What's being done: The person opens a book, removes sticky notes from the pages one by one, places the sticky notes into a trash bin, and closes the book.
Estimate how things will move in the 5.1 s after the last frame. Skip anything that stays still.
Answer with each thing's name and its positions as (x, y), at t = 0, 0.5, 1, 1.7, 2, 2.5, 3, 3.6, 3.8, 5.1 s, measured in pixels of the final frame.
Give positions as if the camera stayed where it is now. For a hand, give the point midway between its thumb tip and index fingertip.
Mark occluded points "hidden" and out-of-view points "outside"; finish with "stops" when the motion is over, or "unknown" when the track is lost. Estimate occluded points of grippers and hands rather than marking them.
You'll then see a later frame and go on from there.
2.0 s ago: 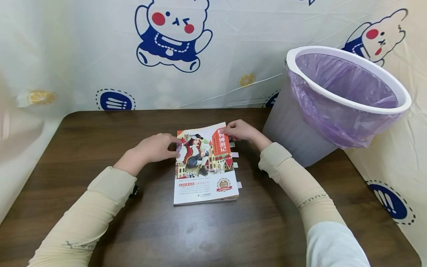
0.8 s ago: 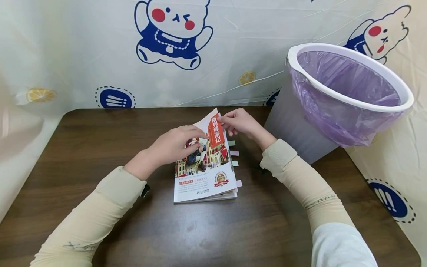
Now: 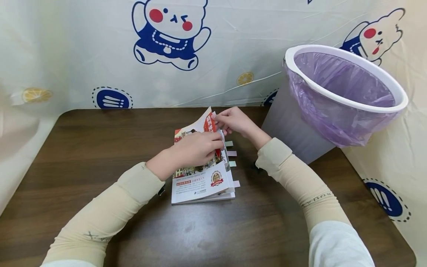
illustrated paperback book: (203, 166) (203, 165) (202, 164) (200, 164) (194, 163) (183, 162) (180, 163) stops
narrow pink sticky tab: hidden (218, 128) (217, 131) (213, 133) (215, 135) stops
left hand: (213, 151) (207, 150) (192, 147) (168, 145) (156, 146) (137, 154) (130, 159) (125, 168) (122, 168) (152, 161)
right hand: (207, 121) (209, 122) (212, 125) (215, 130) (215, 133) (217, 135) (217, 137) (210, 145) (211, 146) (206, 169)

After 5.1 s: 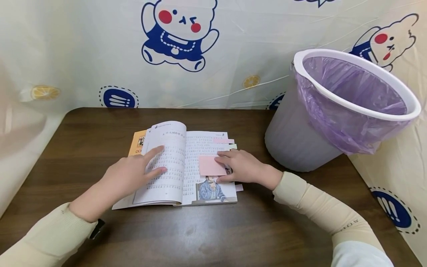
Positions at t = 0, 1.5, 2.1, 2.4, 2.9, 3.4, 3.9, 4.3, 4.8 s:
square pink sticky note: (212, 165) (212, 163) (213, 159) (214, 158) (217, 156) (219, 152) (223, 150) (226, 144) (232, 133)
left hand: (157, 162) (177, 172) stops
right hand: (209, 170) (212, 170) (216, 166) (218, 164) (221, 162) (225, 158) (229, 156) (233, 149) (241, 141)

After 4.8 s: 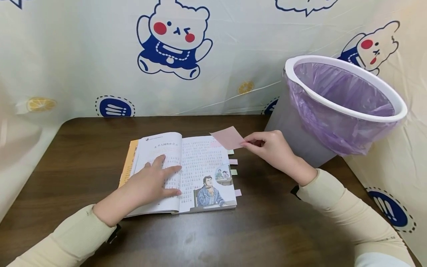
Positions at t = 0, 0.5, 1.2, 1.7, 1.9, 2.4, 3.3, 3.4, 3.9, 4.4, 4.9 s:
square pink sticky note: (228, 138) (234, 129) (249, 106) (297, 73) (315, 66) (350, 63) (344, 85) (337, 93) hidden hidden hidden
right hand: (237, 145) (244, 136) (265, 113) (310, 84) (326, 78) (355, 77) (352, 90) (350, 92) (349, 95) (356, 82) (359, 66)

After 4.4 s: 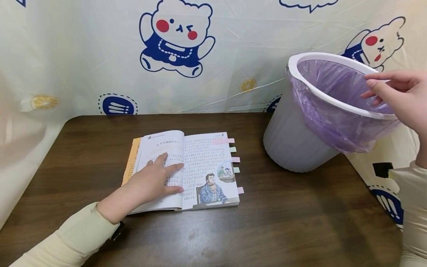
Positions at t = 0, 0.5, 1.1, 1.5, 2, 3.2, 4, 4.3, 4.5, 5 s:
right hand: (361, 79) (364, 63) (293, 91) (246, 111) (221, 133) (219, 145) stops

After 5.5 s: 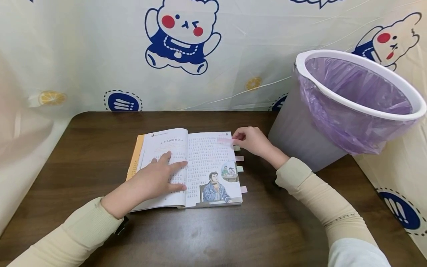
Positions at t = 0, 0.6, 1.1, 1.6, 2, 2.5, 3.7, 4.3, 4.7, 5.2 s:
narrow pink sticky tab: (227, 141) (230, 141) (231, 139) (238, 133) (249, 131) (262, 125) (322, 92) (360, 77) (378, 75) (375, 74)
right hand: (227, 142) (229, 142) (231, 141) (240, 135) (250, 132) (265, 126) (328, 94) (370, 81) (384, 81) (373, 82)

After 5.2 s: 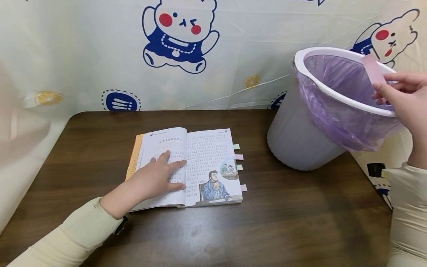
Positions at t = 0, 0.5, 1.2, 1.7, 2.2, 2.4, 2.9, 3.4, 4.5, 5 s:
right hand: (372, 79) (365, 85) (371, 80) (362, 77) (325, 89) (303, 98) (250, 119) (232, 138) (228, 146) (229, 145)

